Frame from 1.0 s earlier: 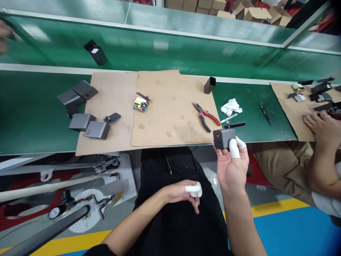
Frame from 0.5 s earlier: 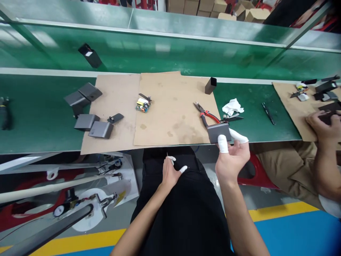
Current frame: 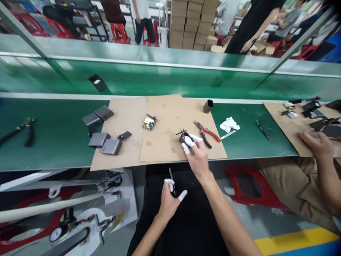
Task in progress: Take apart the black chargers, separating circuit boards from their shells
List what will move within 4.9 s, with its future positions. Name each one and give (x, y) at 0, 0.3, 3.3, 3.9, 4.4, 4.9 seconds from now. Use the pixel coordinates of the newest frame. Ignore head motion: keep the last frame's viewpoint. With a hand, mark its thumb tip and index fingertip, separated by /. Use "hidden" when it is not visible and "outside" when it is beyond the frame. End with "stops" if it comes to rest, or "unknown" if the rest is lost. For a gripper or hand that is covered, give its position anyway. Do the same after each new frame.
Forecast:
dark gray charger with plug cap: (185, 139) (185, 134) (113, 70) stops
right hand: (185, 145)/(183, 138) (188, 143)/(186, 135) (206, 164)/(206, 167) (205, 152)/(205, 158) (192, 149)/(194, 154) (196, 110)/(199, 100)

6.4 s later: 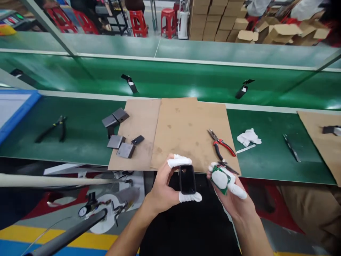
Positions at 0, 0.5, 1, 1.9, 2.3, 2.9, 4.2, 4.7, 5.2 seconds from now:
black charger shell: (186, 179) (198, 185) (190, 194) (187, 195) (188, 196) (183, 186) (193, 179) stops
circuit board with plug cap: (222, 178) (230, 201) (208, 198) (200, 198) (197, 195) hidden hidden hidden hidden
left hand: (200, 200)/(189, 164) (205, 205)/(193, 167) (205, 211)/(197, 175) (204, 213)/(194, 177) (206, 219)/(192, 177) (166, 171)/(193, 176) (194, 187)/(183, 174) (191, 187)/(184, 170) (191, 188)/(183, 171)
right hand: (229, 181)/(216, 166) (238, 232)/(236, 181) (205, 225)/(214, 185) (199, 217)/(204, 184) (195, 225)/(199, 178) (189, 202)/(194, 170) (197, 172)/(195, 162) stops

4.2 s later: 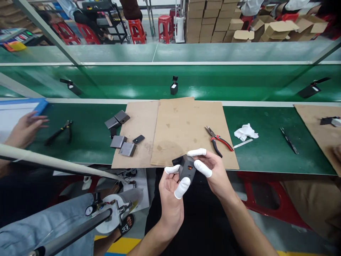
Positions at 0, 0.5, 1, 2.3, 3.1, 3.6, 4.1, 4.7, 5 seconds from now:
black charger shell: (187, 169) (187, 168) (186, 169) (189, 146) (187, 146) (198, 145) (197, 146) (195, 145) (195, 144)
left hand: (188, 177)/(179, 167) (185, 176)/(180, 163) (186, 177)/(179, 164) (171, 147)/(166, 142) (168, 148)/(165, 144) (168, 148)/(165, 144) (169, 148)/(167, 145) stops
right hand: (191, 163)/(190, 155) (190, 162)/(190, 155) (190, 162)/(190, 156) (188, 155)/(185, 151) (186, 155)/(183, 151) (205, 145)/(198, 142) (196, 154)/(195, 149) (192, 152)/(192, 147) (192, 152)/(191, 146)

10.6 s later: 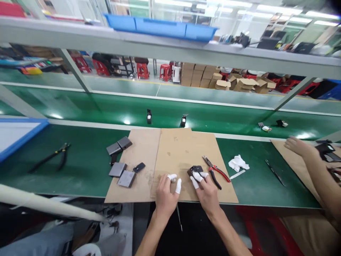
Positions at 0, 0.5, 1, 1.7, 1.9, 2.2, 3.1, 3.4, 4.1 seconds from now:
black charger shell: (196, 171) (210, 120) (202, 119) (165, 118) stops
dark gray charger shell: (125, 143) (125, 143) (125, 143) (125, 143) (125, 143) (125, 143) (133, 141) (161, 155) (170, 173)
left hand: (178, 179)/(177, 178) (182, 180)/(177, 171) (180, 179)/(178, 173) (183, 180)/(180, 174) (184, 182)/(181, 177) (186, 186)/(180, 180) (138, 146)/(136, 139) (165, 164)/(157, 146) (179, 187)/(168, 162)
right hand: (195, 181)/(192, 174) (203, 122)/(205, 120) (196, 126)/(198, 122) (211, 175)/(217, 166) (212, 175)/(218, 168) (213, 183)/(220, 175) (216, 181)/(220, 182) (215, 180)/(218, 179) (213, 177)/(216, 172)

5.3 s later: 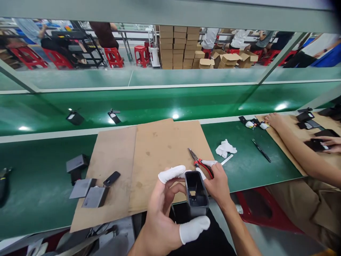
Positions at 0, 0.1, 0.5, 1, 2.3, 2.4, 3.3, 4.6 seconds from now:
dark gray charger shell: (196, 193) (195, 197) (195, 216) (195, 221) (167, 178) (167, 178) (159, 188) (166, 235)
circuit board with plug cap: (249, 124) (249, 124) (249, 124) (249, 124) (246, 124) (244, 125) (170, 185) hidden
left hand: (208, 226)/(181, 172) (208, 231)/(181, 173) (203, 236)/(180, 188) (194, 233)/(183, 197) (171, 184)/(161, 170) (173, 186)/(162, 171) (162, 203)/(149, 182) outside/(146, 226)
right hand: (199, 169)/(201, 163) (199, 169)/(201, 163) (200, 169)/(202, 163) (200, 169)/(202, 162) (247, 116)/(251, 115) (241, 118)/(244, 119) (174, 186)/(177, 170) outside/(191, 223)

